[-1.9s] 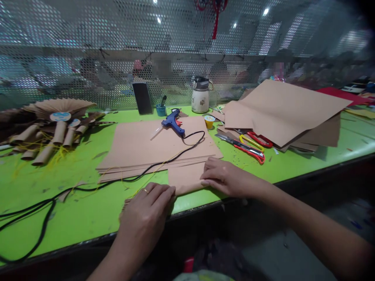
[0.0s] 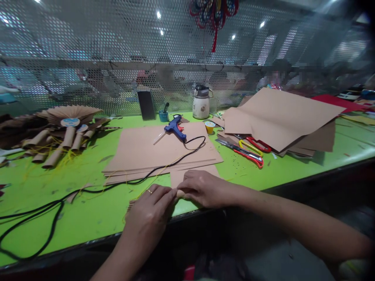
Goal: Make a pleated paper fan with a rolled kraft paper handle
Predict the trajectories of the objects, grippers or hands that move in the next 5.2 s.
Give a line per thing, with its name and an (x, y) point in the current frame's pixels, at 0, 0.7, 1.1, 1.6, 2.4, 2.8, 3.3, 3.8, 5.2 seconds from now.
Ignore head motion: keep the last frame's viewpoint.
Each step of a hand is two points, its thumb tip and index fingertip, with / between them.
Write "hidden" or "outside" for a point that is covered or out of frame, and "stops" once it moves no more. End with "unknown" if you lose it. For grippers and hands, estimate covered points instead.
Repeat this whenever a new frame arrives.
left hand: (177, 199)/(179, 194) (174, 198)/(178, 193) (175, 198)/(178, 193) (176, 197)/(178, 193) (175, 196)/(177, 192) (176, 195)/(178, 191) (176, 194)/(179, 192) (176, 192)/(179, 192) (175, 190)/(177, 190)
right hand: (180, 197)/(182, 197) (178, 197)/(178, 193) (188, 192)/(189, 193) (194, 193)/(195, 189) (193, 192)/(193, 188) (193, 190)/(193, 188) (197, 190)/(202, 190) (208, 186)/(207, 189) (213, 182)/(210, 185)

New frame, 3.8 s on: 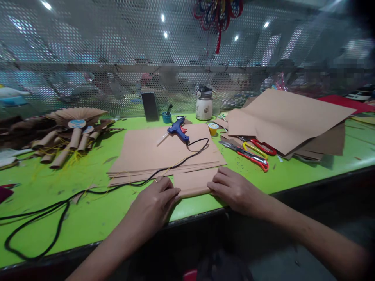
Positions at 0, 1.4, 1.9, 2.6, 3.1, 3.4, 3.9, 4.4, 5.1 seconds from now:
kraft paper handle sheet: (194, 184) (196, 182) (195, 180) (194, 180) (193, 180) (193, 180) (192, 180) (194, 194) (195, 190)
left hand: (179, 195)/(182, 194) (178, 192)/(180, 192) (177, 186)/(180, 188) (175, 183)/(178, 188) (176, 188)/(178, 189) (176, 186)/(178, 187) (176, 184)/(179, 186) (175, 198)/(177, 204) (178, 196)/(178, 199)
right hand: (212, 189)/(211, 192) (217, 186)/(214, 187) (214, 180)/(212, 183) (213, 187)/(208, 180) (216, 182)/(207, 180) (211, 182)/(208, 182) (210, 182)/(211, 184) (219, 194)/(217, 200) (213, 190)/(213, 192)

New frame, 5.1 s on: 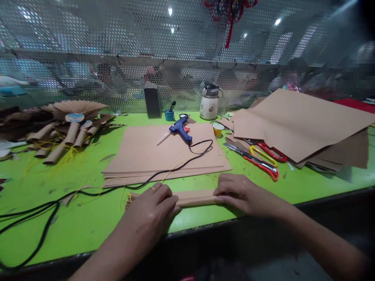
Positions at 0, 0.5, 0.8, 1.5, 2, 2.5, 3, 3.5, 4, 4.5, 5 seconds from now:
kraft paper handle sheet: (197, 198) (198, 198) (196, 198) (202, 196) (204, 195) (205, 196) (207, 196) (206, 201) (202, 201) (198, 202) (195, 203)
pleated paper fan tied with yellow string: (132, 201) (134, 200) (138, 200) (147, 201) (146, 201) (147, 200) (146, 202) (144, 199) stops
left hand: (177, 204)/(178, 206) (175, 203)/(180, 201) (165, 210)/(169, 196) (192, 210)/(200, 198) (188, 210)/(200, 200) (188, 211)/(200, 197) (196, 205)/(201, 197) (195, 209)/(199, 201) (195, 214)/(200, 202) (194, 210)/(197, 203) (197, 216)/(198, 203)
right hand: (217, 199)/(217, 201) (218, 197)/(218, 202) (217, 196)/(218, 203) (217, 195)/(217, 201) (229, 199)/(219, 195) (226, 200)/(221, 198) (223, 199)/(221, 203) (220, 206)/(219, 211) (216, 210)/(216, 209) (180, 132)/(182, 128) (178, 136)/(182, 126)

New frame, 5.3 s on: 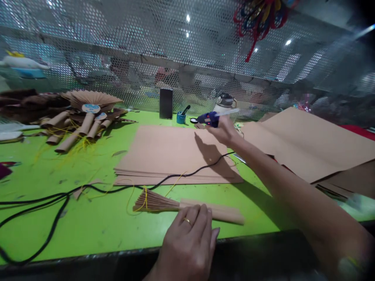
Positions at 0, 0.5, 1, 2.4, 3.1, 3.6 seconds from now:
blue hot glue gun: (211, 119) (226, 168) (220, 176) (210, 181) (230, 188) (220, 184)
left hand: (214, 228)/(215, 214) (213, 227)/(213, 213) (209, 227)/(213, 215) (208, 228)/(212, 218) (208, 228)/(211, 215) (204, 229)/(210, 217)
right hand: (205, 129)/(206, 127) (230, 174)/(231, 181) (223, 182)/(220, 185) (211, 190)/(209, 192) (234, 196)/(238, 204) (223, 193)/(221, 194)

